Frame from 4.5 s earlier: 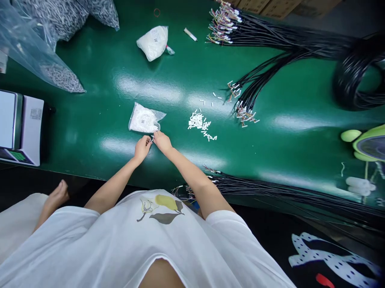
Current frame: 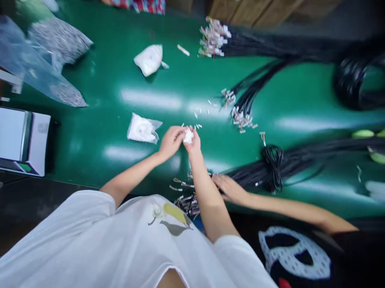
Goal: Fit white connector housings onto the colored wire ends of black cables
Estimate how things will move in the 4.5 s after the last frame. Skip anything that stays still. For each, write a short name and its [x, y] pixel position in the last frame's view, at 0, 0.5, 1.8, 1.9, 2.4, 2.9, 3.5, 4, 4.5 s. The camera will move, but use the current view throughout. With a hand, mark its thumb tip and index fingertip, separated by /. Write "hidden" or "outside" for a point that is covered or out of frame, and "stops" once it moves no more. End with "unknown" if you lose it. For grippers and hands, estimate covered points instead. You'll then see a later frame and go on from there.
bunch of small white plastic sleeves: [188, 136] [162, 144] [151, 147] [151, 147] [151, 147] [151, 147] [161, 145] [169, 143] [165, 148]
left hand: [182, 137]/[183, 133] [151, 138]/[151, 134] [133, 131]/[135, 129] [126, 129]/[129, 128] [134, 131]/[136, 130] [140, 141]/[139, 138] [167, 150]/[165, 139] [171, 143]/[174, 135] [161, 143]/[162, 136]

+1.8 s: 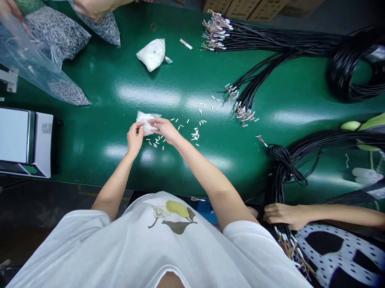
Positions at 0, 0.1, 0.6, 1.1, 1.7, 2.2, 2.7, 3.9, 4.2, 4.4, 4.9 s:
bunch of small white plastic sleeves: [158, 141] [158, 141] [158, 141] [158, 141] [168, 139] [176, 138] [172, 143] [162, 131] [168, 150] stops
left hand: [141, 127]/[142, 125] [134, 125]/[136, 124] [143, 127]/[143, 126] [147, 137]/[146, 134] [173, 145]/[171, 134] [178, 137]/[180, 129] [168, 137]/[168, 131] [158, 129]/[157, 125] [153, 130]/[154, 126] [154, 141]/[154, 136] [166, 158]/[163, 141]
right hand: [156, 125]/[150, 121] [165, 122]/[159, 119] [158, 133]/[157, 125] [212, 107]/[221, 100] [177, 142]/[177, 131] [170, 140]/[177, 126] [176, 138]/[173, 133] [165, 118]/[158, 124] [164, 118]/[159, 123] [171, 119]/[164, 120] [172, 160]/[175, 143]

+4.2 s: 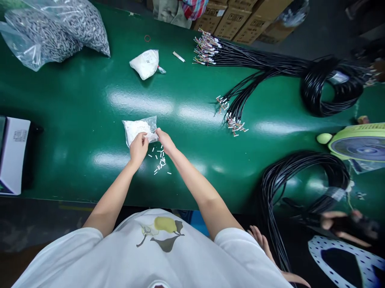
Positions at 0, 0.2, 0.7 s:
left hand: [145, 139]/[146, 135] [146, 150]/[146, 145] [158, 168]/[155, 150]
right hand: [157, 127]/[151, 132] [164, 128]/[157, 129] [165, 171]/[168, 153]

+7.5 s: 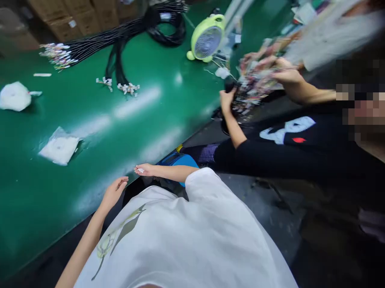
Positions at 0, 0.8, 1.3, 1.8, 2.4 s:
clear plastic bag of small white parts: [61, 148] [44, 141] [28, 143] [13, 147] [3, 160]
bunch of small white plastic sleeves: [141, 170] [75, 135] [59, 140] hidden hidden
left hand: [125, 179]/[128, 177] [70, 141]/[74, 140] [56, 146]/[62, 145] [34, 157]/[40, 156] [24, 173]/[26, 173]
right hand: [136, 159]/[134, 161] [71, 135]/[67, 135] [50, 136]/[48, 138] [58, 134]/[61, 137] [86, 150]/[86, 151]

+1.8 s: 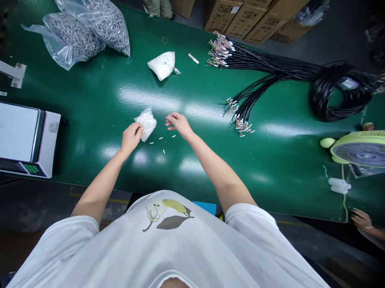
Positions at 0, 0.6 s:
clear plastic bag of small white parts: [146, 124] [131, 126]
left hand: [140, 130]/[142, 130] [124, 136]/[124, 135]
right hand: [165, 122]/[163, 123] [164, 142]/[162, 142]

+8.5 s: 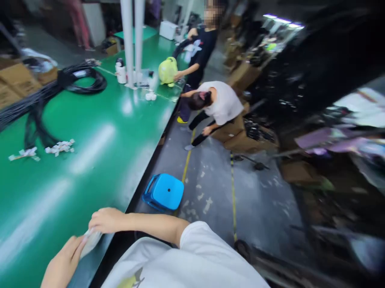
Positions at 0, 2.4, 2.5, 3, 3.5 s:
clear plastic bag of small white parts: [90, 241] [106, 177] [112, 181] [102, 190] [96, 187]
left hand: [87, 240]/[93, 241] [101, 232]/[104, 229] [101, 236]/[104, 232] outside outside
right hand: [90, 231]/[92, 229] [105, 170]/[111, 167] [110, 173]/[116, 170] [100, 185]/[107, 182] [98, 180]/[104, 178]

